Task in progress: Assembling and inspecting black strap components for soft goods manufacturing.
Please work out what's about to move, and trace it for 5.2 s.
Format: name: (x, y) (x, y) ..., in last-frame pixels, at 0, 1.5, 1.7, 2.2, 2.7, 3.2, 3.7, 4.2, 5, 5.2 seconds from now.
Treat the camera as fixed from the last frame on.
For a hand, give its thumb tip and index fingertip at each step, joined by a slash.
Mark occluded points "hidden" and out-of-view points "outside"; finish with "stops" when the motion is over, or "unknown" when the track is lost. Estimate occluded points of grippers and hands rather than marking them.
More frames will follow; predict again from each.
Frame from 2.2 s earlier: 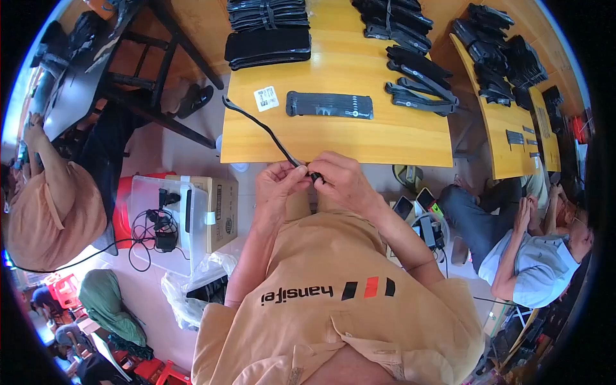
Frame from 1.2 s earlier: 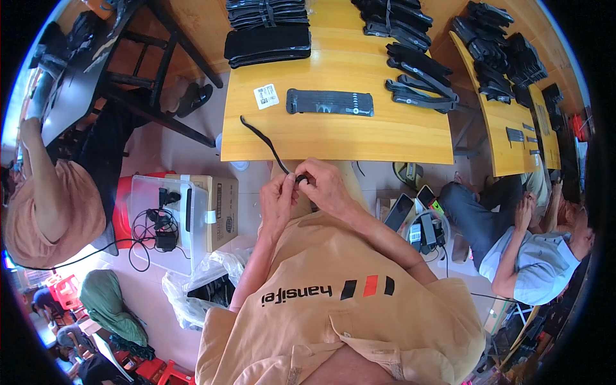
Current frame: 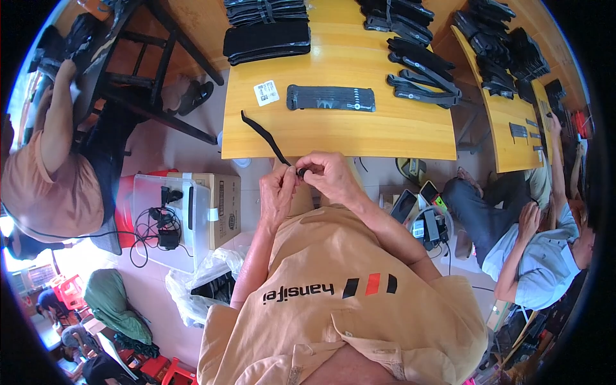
black hook-and-loop strap stack: (269, 140) (263, 127) (262, 127) (275, 147) (260, 140) (303, 155) (305, 150) (303, 161) (278, 186) (217, 200)
black strap with white logo: hidden hidden hidden hidden hidden hidden hidden hidden (321, 170) (336, 175)
left hand: (291, 166)/(295, 183) (288, 161)/(289, 178) (284, 162)/(286, 180) (281, 193)/(277, 218) (286, 193)/(283, 213) (293, 209)/(285, 232) (294, 197)/(285, 223) (303, 188)/(303, 207) (246, 188)/(241, 207) (165, 206)/(163, 230)
right hand: (304, 173)/(297, 168) (298, 169)/(292, 163) (297, 168)/(289, 164) (299, 203)/(294, 201) (297, 205)/(297, 197) (311, 217)/(307, 220) (308, 208)/(312, 216) (306, 186)/(311, 201) (352, 152)/(345, 169) (390, 152)/(393, 166)

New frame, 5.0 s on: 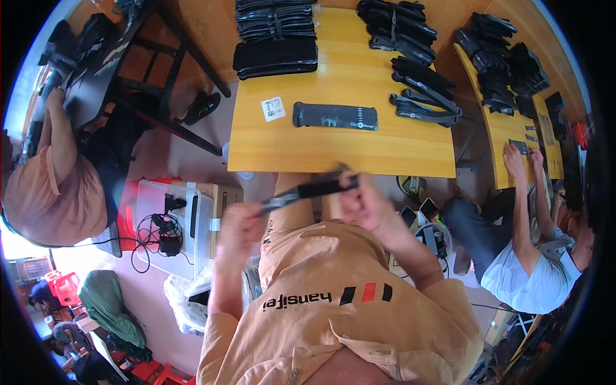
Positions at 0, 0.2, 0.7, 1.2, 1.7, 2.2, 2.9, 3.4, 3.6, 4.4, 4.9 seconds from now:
black hook-and-loop strap stack: (281, 201) (221, 212) (179, 176) (263, 140) (253, 125) stops
black strap with white logo: (322, 187) (337, 192) (411, 215) (376, 189) (373, 212) (342, 164) (332, 134) stops
left hand: (250, 202)/(244, 220) (169, 215)/(166, 238) (159, 202)/(166, 213) (270, 167)/(283, 176) (292, 190)/(294, 196) (309, 173)/(309, 173) (292, 128)/(290, 127) stops
right hand: (353, 169)/(345, 186) (389, 170)/(392, 184) (410, 194)/(407, 202) (406, 199)/(395, 196) (414, 195)/(399, 188) (386, 155)/(383, 149) (375, 139)/(372, 132) stops

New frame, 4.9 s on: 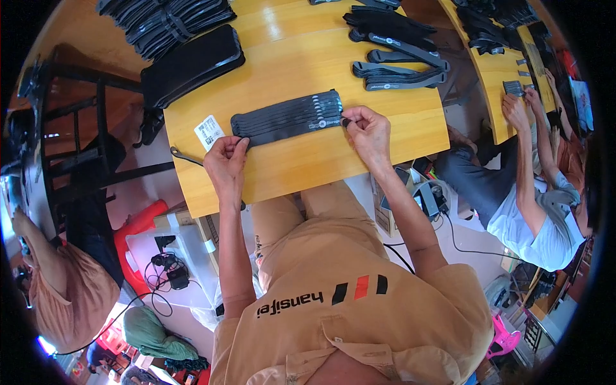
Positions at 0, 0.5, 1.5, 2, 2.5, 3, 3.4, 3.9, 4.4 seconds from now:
left hand: (243, 140)/(241, 141) (243, 138)/(240, 141) (242, 137)/(240, 143) (245, 136)/(241, 142) (244, 134)/(239, 141) (244, 135)/(238, 140) (237, 137)/(235, 142) (222, 139)/(222, 139) (296, 137)/(264, 106)
right hand: (345, 122)/(343, 117) (345, 121)/(343, 117) (345, 118)/(342, 115) (346, 121)/(343, 115) (346, 122)/(344, 116) (345, 121)/(344, 116) (345, 120)/(343, 115) (350, 119)/(346, 114) (309, 126)/(306, 94)

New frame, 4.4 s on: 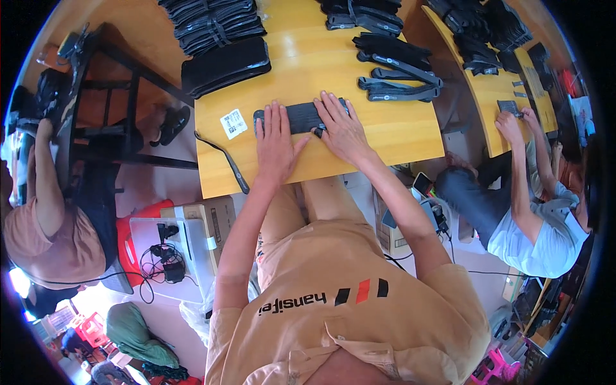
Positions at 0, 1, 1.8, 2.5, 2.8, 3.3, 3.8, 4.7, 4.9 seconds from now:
black hook-and-loop strap stack: (228, 157) (228, 157) (236, 168) (253, 170) (248, 173) (243, 180) (243, 177) (237, 174) (239, 168)
left hand: (307, 136)/(283, 106) (271, 139)/(239, 118) (248, 187)/(246, 187) (263, 199)/(263, 193) (267, 201)/(266, 198) (271, 201)/(276, 202) (270, 199)/(277, 202) stops
right hand: (319, 128)/(319, 99) (356, 117)/(358, 95) (275, 203)/(265, 191) (288, 205)/(276, 200) (290, 203)/(276, 198) (295, 199)/(279, 195) (293, 198)/(279, 194) (285, 204)/(277, 198) (286, 201)/(278, 196)

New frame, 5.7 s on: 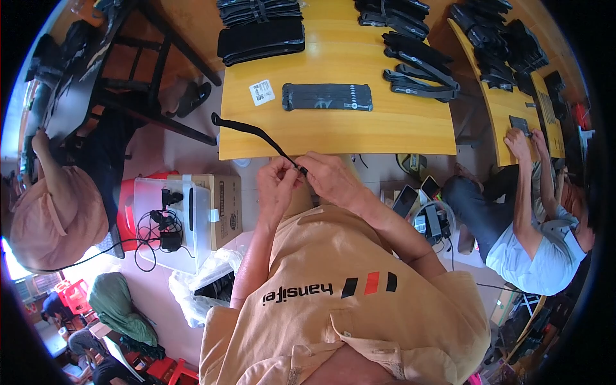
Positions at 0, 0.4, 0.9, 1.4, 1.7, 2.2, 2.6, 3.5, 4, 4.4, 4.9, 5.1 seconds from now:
black hook-and-loop strap stack: (259, 132) (255, 133) (259, 130) (265, 118) (267, 118) (265, 117) (272, 118) (268, 111) (263, 123) (276, 123) (273, 119) (270, 120)
left hand: (294, 167)/(296, 173) (292, 167)/(294, 171) (293, 162)/(295, 168) (297, 154)/(295, 167) (294, 156)/(291, 166) (288, 152)/(291, 167) (285, 157)/(286, 174) (289, 159)/(285, 175) (284, 165)/(283, 181) (286, 163)/(286, 179) (273, 179)/(270, 172) (265, 183)/(263, 177)
right hand: (310, 170)/(298, 161) (304, 174)/(297, 162) (303, 169)/(301, 159) (306, 164)/(306, 156) (302, 165)/(302, 158) (306, 159)/(300, 156) (304, 169)/(295, 166) (301, 172)/(294, 171) (300, 175)/(298, 172) (303, 168)/(299, 164) (284, 174)/(282, 171) (275, 184)/(278, 177)

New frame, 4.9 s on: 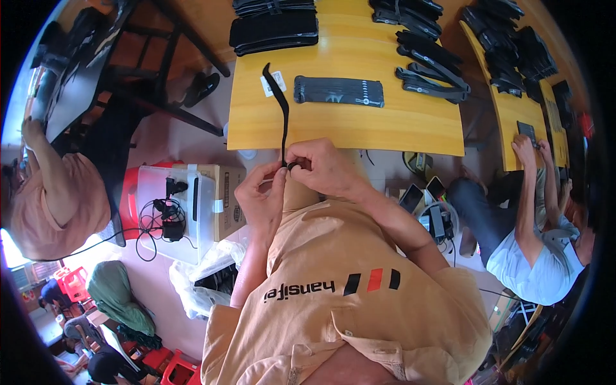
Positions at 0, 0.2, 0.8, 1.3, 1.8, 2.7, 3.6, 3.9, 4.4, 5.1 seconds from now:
black hook-and-loop strap stack: (285, 110) (282, 111) (283, 116) (291, 120) (264, 145) (263, 155) (262, 156) (273, 156) (141, 218) (196, 101)
left hand: (282, 170)/(279, 163) (274, 174)/(272, 168) (273, 183)/(271, 178) (271, 173)/(271, 171) (259, 183)/(262, 195) (256, 180)/(265, 200) (268, 161)/(276, 183) (273, 163)/(281, 185) (128, 214)/(133, 224) (194, 120)/(206, 117)
right hand: (294, 165)/(292, 162) (284, 175)/(287, 168) (285, 183)/(285, 176) (284, 176)/(286, 174) (274, 189)/(272, 191) (280, 186)/(277, 194) (277, 170)/(285, 184) (287, 168)/(290, 181) (400, 131)/(394, 140) (385, 151)/(382, 160)

